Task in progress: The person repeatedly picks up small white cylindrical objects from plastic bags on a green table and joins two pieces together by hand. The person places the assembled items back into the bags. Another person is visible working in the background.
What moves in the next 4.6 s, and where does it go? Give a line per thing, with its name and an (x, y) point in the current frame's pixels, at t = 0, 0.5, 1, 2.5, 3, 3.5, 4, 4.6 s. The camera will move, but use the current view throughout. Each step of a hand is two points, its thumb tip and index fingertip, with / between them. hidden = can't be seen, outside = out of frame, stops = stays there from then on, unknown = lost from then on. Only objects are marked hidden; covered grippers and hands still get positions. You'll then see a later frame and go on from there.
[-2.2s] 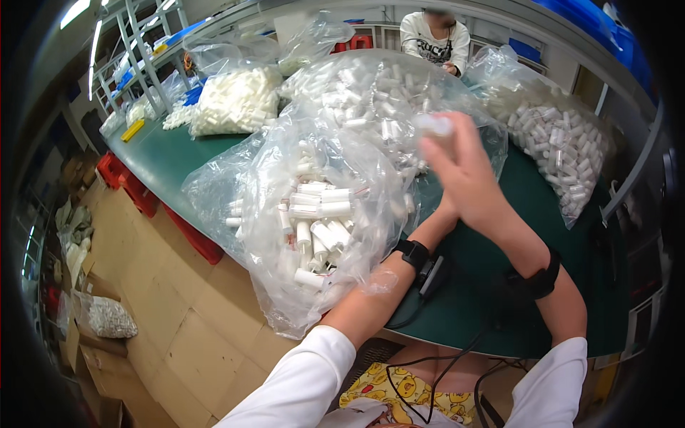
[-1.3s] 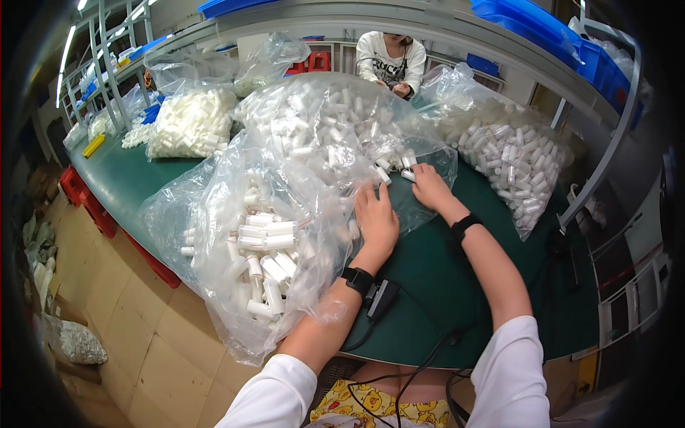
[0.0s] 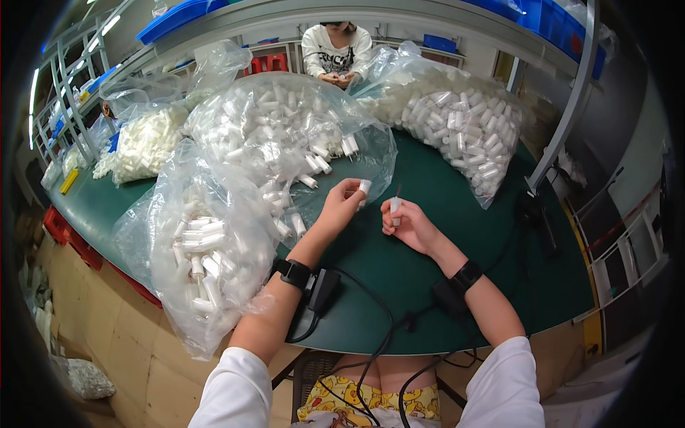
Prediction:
white cylinder with wire leads: (363, 192) (366, 202) (362, 206) hidden (365, 199) (363, 198) (355, 199) (357, 193)
left hand: (361, 191)/(360, 184) (363, 187)/(378, 194) (367, 186)/(377, 197) (363, 189)/(360, 202) (363, 181)/(376, 190) (360, 180)/(377, 194) (353, 184)/(368, 195) (368, 186)/(371, 187)
right hand: (395, 209)/(385, 210) (396, 200)/(392, 217) (395, 196)/(391, 214) (394, 204)/(408, 219) (404, 189)/(395, 210) (401, 192)/(382, 203) (394, 200)/(391, 215) (374, 216)/(371, 200)

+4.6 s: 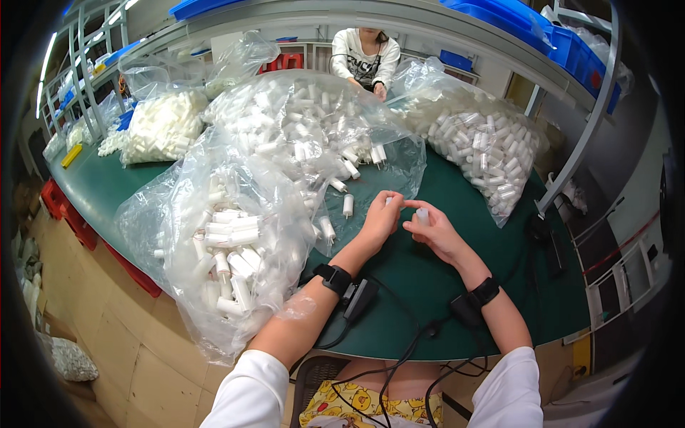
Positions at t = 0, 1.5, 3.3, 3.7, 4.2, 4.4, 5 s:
white cylinder with wire leads: hidden (342, 187) (380, 211) (387, 208) (395, 205) (388, 212) (391, 201)
left hand: (401, 196)/(402, 197) (367, 205)/(360, 196) (391, 197)/(389, 205) (395, 203)/(392, 204) (400, 190)/(399, 197) (398, 196)/(398, 199) (399, 187)/(398, 194)
right hand: (407, 226)/(403, 210) (375, 180)/(378, 183) (429, 197)/(421, 212) (424, 205)/(428, 219) (421, 195)/(414, 205) (421, 198)/(419, 211) (433, 193)/(424, 209)

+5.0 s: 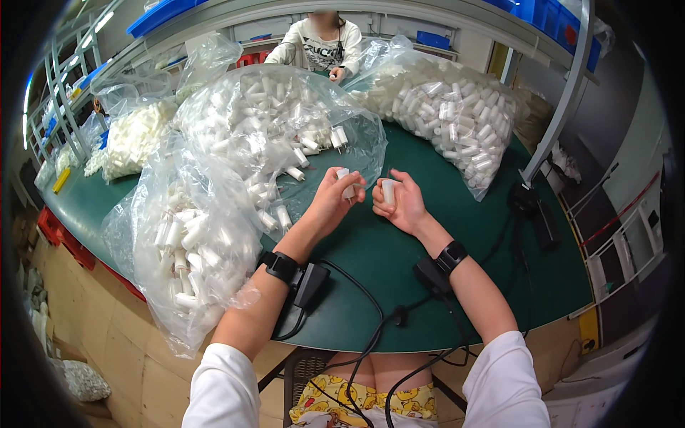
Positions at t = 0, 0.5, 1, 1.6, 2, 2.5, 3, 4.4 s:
white cylinder with wire leads: (389, 192) (383, 188) (379, 185) (373, 180) (253, 169) hidden hidden hidden
white cylinder with wire leads: (346, 183) (345, 186) (350, 186) (356, 186) (231, 181) hidden hidden hidden
white cylinder with wire leads: hidden hidden hidden hidden hidden hidden (302, 158) (384, 189)
left hand: (352, 167)/(353, 175) (339, 169)/(355, 169) (354, 175)/(358, 177) (336, 161)/(356, 168) (351, 183)/(343, 171) (322, 189)/(314, 180) (310, 207)/(302, 184) (357, 175)/(354, 181)
right hand: (393, 170)/(384, 188) (391, 170)/(373, 182) (381, 178)/(389, 194) (359, 178)/(357, 177) (227, 177)/(242, 170) (271, 155)/(272, 154) (299, 176)/(307, 167) (386, 175)/(382, 189)

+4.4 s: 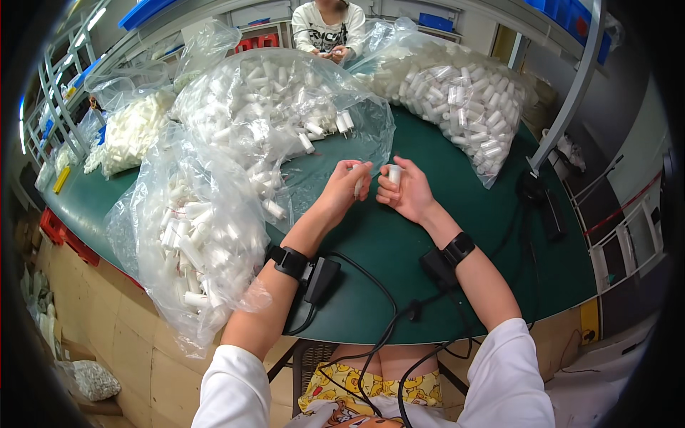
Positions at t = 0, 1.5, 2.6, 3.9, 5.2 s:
white cylinder with wire leads: (394, 177) (389, 179) (389, 184) (378, 154) hidden
white cylinder with wire leads: (359, 183) (356, 177) (363, 179) (363, 149) hidden
left hand: (367, 162)/(363, 168) (352, 158)/(370, 168) (364, 170)/(364, 161) (342, 141)/(354, 149) (316, 174)/(300, 152)
right hand: (396, 161)/(392, 177) (395, 159)/(380, 170) (395, 161)/(370, 171) (361, 160)/(366, 146) (308, 145)/(318, 117)

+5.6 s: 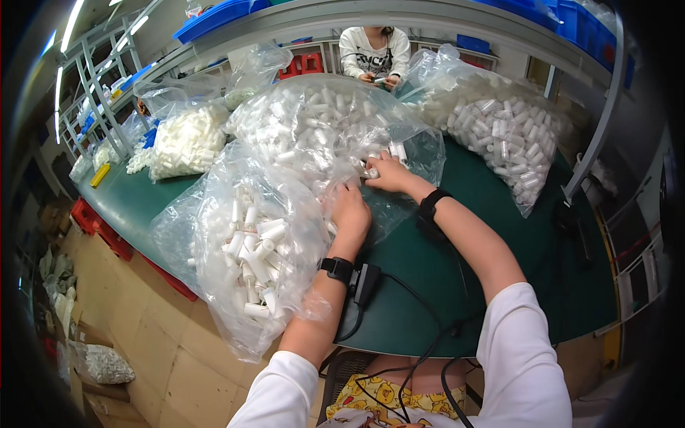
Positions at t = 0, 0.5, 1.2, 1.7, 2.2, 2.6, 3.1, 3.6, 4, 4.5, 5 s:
white cylinder with wire leads: (371, 172) (418, 193) (435, 202) (445, 209) (450, 216) (447, 211) (447, 211) (446, 211) (447, 214) (445, 213) (454, 217)
white cylinder with wire leads: hidden hidden (409, 191) (406, 189) (395, 182) (383, 202) (383, 194) (384, 193) (390, 191) (393, 190) (398, 192)
left hand: (360, 200)/(351, 185) (410, 215)/(406, 189) (410, 192)/(408, 185) (406, 189)/(406, 186) (390, 176)/(394, 176) (378, 175)/(383, 180) (382, 180)/(385, 180) (384, 180)/(390, 180) (388, 179)/(397, 183) (388, 182)/(404, 182) (395, 176)/(407, 188)
right hand: (368, 186)/(371, 168) (400, 200)/(407, 194) (443, 198)/(431, 194) (452, 194)/(437, 203) (445, 200)/(448, 216) (449, 193)/(440, 205) (449, 196)/(439, 207) (446, 197)/(439, 208) (448, 198)/(439, 204) (449, 199)/(436, 205) (447, 203)/(444, 212)

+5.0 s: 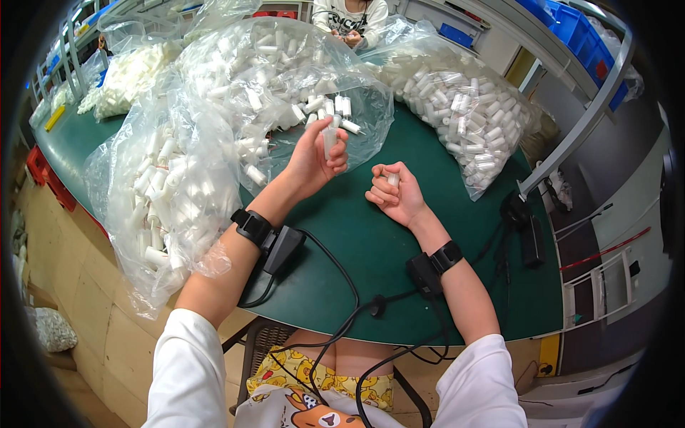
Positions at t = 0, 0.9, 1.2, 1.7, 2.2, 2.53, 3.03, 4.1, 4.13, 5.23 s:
white cylinder with wire leads: (393, 182) (391, 181) (390, 181) (390, 181) (390, 182) (389, 183) hidden (390, 183) (389, 183) (396, 163)
white cylinder with wire leads: (331, 142) (336, 143) (338, 144) (335, 141) (338, 144) (339, 147) (344, 146) hidden hidden (387, 148)
left hand: (330, 124)/(342, 140) (325, 121)/(348, 138) (338, 128)/(350, 144) (329, 117)/(343, 138) (345, 131)/(339, 148) (344, 124)/(349, 140) (341, 132)/(357, 141) (349, 148)/(361, 154) (350, 148)/(362, 155) (361, 136)/(367, 151)

